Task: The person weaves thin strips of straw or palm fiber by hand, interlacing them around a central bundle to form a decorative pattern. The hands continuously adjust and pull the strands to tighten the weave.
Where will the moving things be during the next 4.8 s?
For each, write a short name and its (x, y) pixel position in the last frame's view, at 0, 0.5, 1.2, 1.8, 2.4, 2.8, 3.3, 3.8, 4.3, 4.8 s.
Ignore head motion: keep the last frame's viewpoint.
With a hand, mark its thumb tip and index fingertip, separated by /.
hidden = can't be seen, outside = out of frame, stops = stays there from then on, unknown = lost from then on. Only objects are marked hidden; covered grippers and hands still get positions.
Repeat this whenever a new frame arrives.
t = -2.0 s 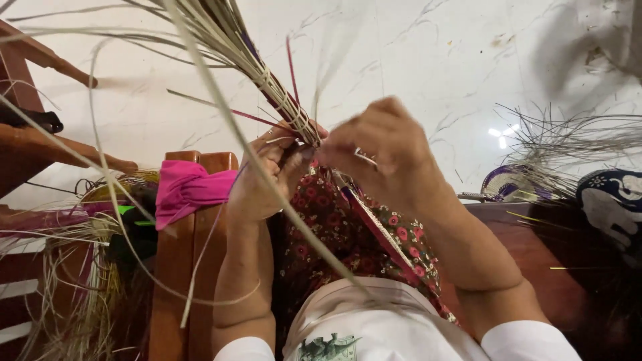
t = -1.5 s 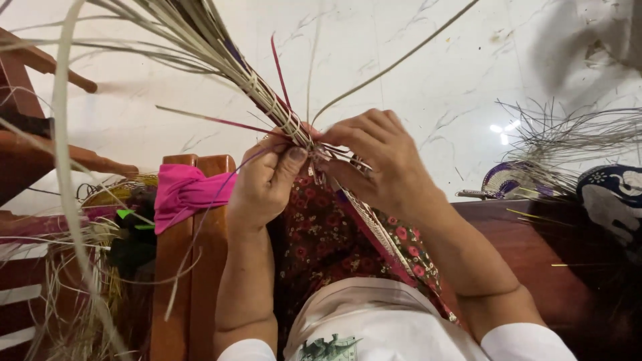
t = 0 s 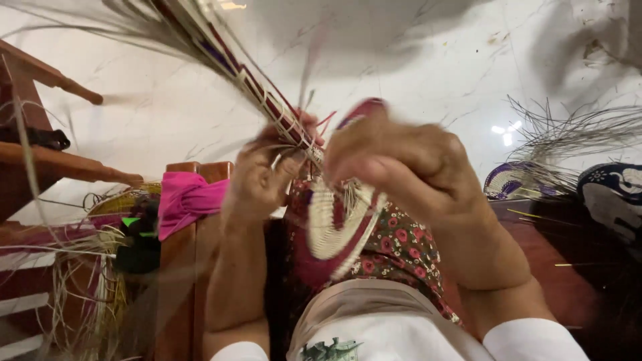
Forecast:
woven maroon and cream straw fan with bundled fiber handle: (317, 158) (327, 165) (328, 157) (336, 158) (340, 161) (344, 159) (344, 155) (340, 151) (328, 156) (330, 157)
left hand: (302, 152)/(315, 131) (323, 169)/(331, 139) (321, 163)/(328, 152) (330, 160)/(336, 160) (333, 154)/(344, 150) (339, 151)/(348, 152) (344, 151)/(347, 157) (339, 155)/(332, 168) (327, 154)/(328, 161) (331, 154)/(340, 148)
right hand: (356, 169)/(334, 167) (327, 118)/(327, 122) (316, 161)/(320, 147) (340, 165)/(331, 151) (335, 198)/(334, 197) (377, 196)/(374, 195) (352, 197)/(344, 188) (348, 146)/(344, 154) (336, 207)/(325, 206) (344, 180)/(342, 176)

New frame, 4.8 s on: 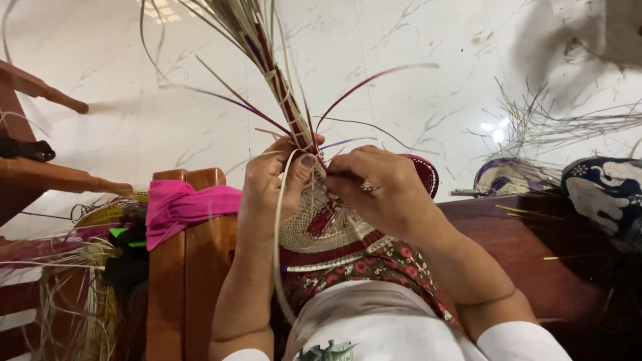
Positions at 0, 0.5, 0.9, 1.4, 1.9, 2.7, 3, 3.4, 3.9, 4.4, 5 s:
woven maroon and cream straw fan with bundled fiber handle: (315, 160) (326, 162) (303, 165) (293, 169) (293, 166) (296, 166) (297, 166) (298, 161) (299, 168) (295, 161) (300, 166)
left hand: (315, 157)/(324, 151) (318, 167)/(329, 150) (298, 161)/(308, 145) (288, 171)/(289, 164) (294, 170)/(293, 178) (289, 162)/(303, 153) (290, 163)/(301, 169) (298, 165)/(301, 169) (293, 170)/(301, 152) (292, 165)/(303, 165) (293, 162)/(303, 140)
right hand: (330, 183)/(327, 179) (341, 166)/(344, 157) (319, 150)/(316, 137) (303, 169)/(289, 141) (298, 167)/(289, 161) (323, 159)/(316, 140) (315, 186)/(303, 181) (300, 169)/(290, 168) (325, 193)/(310, 185) (305, 182)/(292, 180) (303, 130)/(306, 129)

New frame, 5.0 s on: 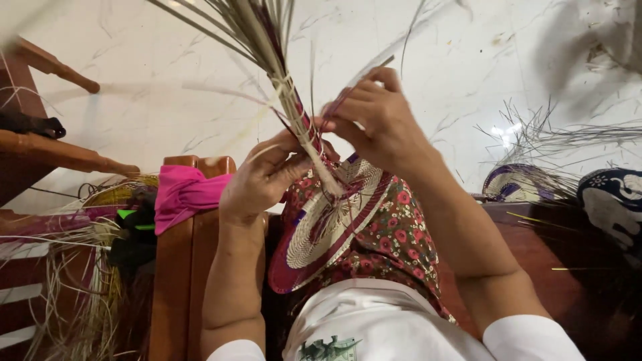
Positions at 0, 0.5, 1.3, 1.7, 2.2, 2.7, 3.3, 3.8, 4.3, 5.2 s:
woven maroon and cream straw fan with bundled fiber handle: (318, 160) (313, 157) (320, 163) (320, 160) (323, 158) (323, 159) (326, 157) (328, 158) (339, 143) (321, 156)
left hand: (312, 156)/(324, 134) (316, 160)/(313, 169) (325, 167)/(322, 171) (309, 165)/(319, 156) (316, 154)/(322, 150) (324, 149)/(324, 164) (318, 160)/(330, 147) (324, 153)/(336, 156) (339, 148)/(343, 127) (316, 156)/(329, 139)
right hand: (323, 124)/(326, 123) (313, 152)/(306, 146) (313, 183)/(307, 177) (320, 161)/(327, 146) (313, 215)/(307, 217) (327, 171)/(332, 158) (338, 134)/(344, 114) (340, 185)/(334, 178) (358, 152)/(330, 150) (340, 149)/(337, 148)

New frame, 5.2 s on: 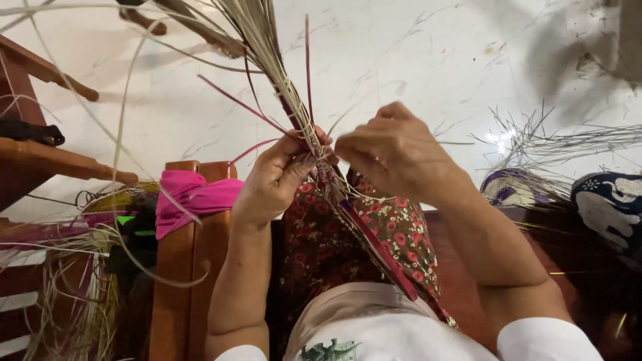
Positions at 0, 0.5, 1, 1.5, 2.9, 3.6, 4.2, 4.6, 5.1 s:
woven maroon and cream straw fan with bundled fiber handle: (321, 158) (322, 157) (326, 155) (328, 157) (333, 166) (324, 170) (321, 178) stops
left hand: (317, 158)/(329, 142) (314, 161)/(319, 160) (319, 160)/(324, 156) (321, 158)/(336, 143) (330, 163)/(330, 160) (311, 170)/(321, 163) (310, 175)/(326, 168) (315, 172)/(330, 164) (315, 177)/(325, 166)
right hand: (339, 151)/(336, 151) (334, 147)/(324, 135) (327, 139)/(328, 142) (332, 174)/(334, 166) (331, 225)/(326, 221) (333, 183)/(330, 180) (346, 188)/(332, 188) (326, 185)/(326, 182) (348, 192)/(331, 183)

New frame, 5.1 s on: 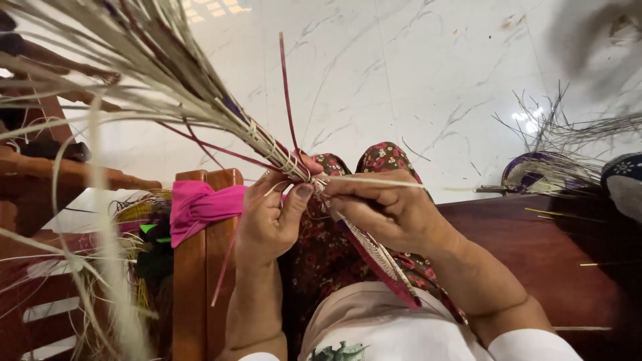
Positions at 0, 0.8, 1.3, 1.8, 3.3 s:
woven maroon and cream straw fan with bundled fiber handle: (314, 183) (311, 161) (301, 163) (311, 158) (310, 155)
left hand: (307, 185)/(317, 173) (307, 182)/(314, 155) (297, 170)/(316, 158) (315, 162)/(294, 187) (301, 162)/(308, 141)
right hand: (340, 199)/(322, 191) (321, 194)/(277, 193) (307, 182)/(301, 162) (310, 174)/(313, 164) (322, 161)/(314, 136)

